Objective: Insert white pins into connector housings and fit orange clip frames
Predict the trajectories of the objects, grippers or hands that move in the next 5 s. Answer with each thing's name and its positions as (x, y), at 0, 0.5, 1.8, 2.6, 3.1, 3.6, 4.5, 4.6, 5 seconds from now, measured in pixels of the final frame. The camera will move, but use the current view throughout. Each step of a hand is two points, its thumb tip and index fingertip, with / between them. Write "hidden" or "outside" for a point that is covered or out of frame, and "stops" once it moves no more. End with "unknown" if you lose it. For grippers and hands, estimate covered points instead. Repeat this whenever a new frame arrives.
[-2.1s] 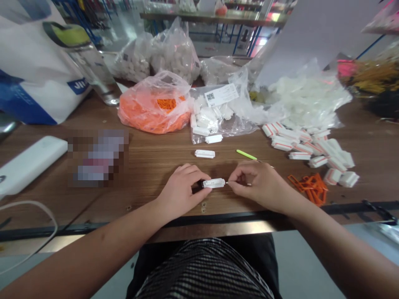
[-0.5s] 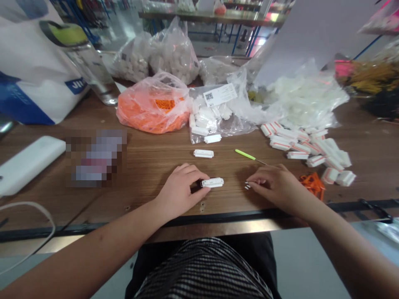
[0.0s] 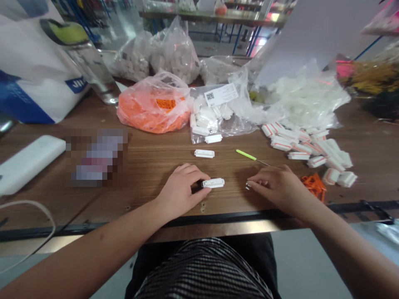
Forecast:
right hand: (249, 182)/(250, 189) (248, 183)/(251, 191) (225, 180)/(228, 189) (223, 183)/(226, 190) (224, 187)/(219, 187) unknown

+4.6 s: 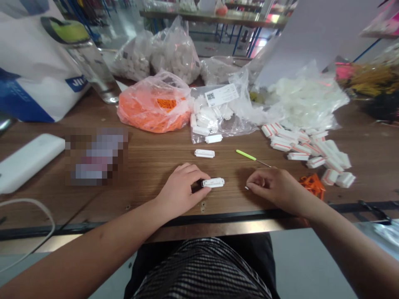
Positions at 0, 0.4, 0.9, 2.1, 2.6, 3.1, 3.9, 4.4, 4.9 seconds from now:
green-handled needle tool: (248, 155) (248, 155) (248, 155) (248, 155) (248, 156) (256, 154) (254, 168) (249, 171) (242, 177)
right hand: (248, 184)/(249, 189) (221, 182)/(223, 187) (224, 181)/(222, 186) (277, 162)/(274, 160) (257, 157)/(256, 155) (252, 152)/(248, 154) (227, 158)/(227, 180) (223, 160)/(224, 181) (217, 169)/(221, 188)

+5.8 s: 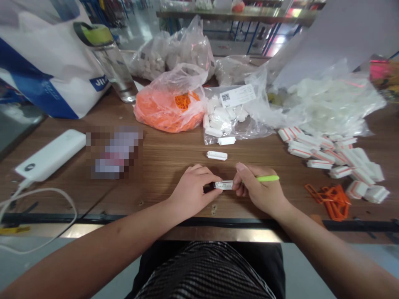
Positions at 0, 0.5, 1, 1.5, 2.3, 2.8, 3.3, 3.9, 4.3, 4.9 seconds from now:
green-handled needle tool: (265, 179) (267, 180) (261, 176) (264, 182) (264, 182) (269, 183) (267, 185) (271, 187) (273, 185) (268, 183)

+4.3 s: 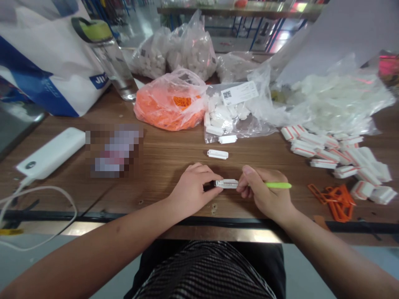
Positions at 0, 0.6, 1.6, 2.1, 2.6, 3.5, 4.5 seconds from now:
green-handled needle tool: (276, 185) (270, 182) stops

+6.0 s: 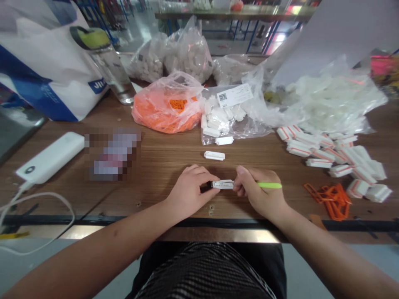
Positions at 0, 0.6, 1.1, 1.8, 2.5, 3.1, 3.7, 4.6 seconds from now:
green-handled needle tool: (267, 185) (271, 183) (266, 182) (274, 182) (268, 181) (276, 181) (271, 177) (278, 180)
right hand: (237, 168)/(236, 190) (241, 165)/(238, 188) (238, 167)/(236, 188) (242, 165)/(239, 188) (238, 166)/(238, 189) (242, 163)/(240, 186) (241, 162)/(241, 185) (244, 164)/(242, 188)

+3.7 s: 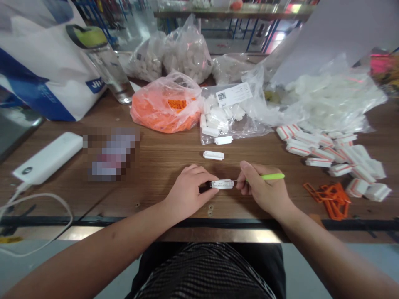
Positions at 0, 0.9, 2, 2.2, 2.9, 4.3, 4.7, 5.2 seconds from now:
green-handled needle tool: (270, 177) (277, 180) (275, 185) (270, 182) (275, 182) (272, 181) (268, 180) (273, 182)

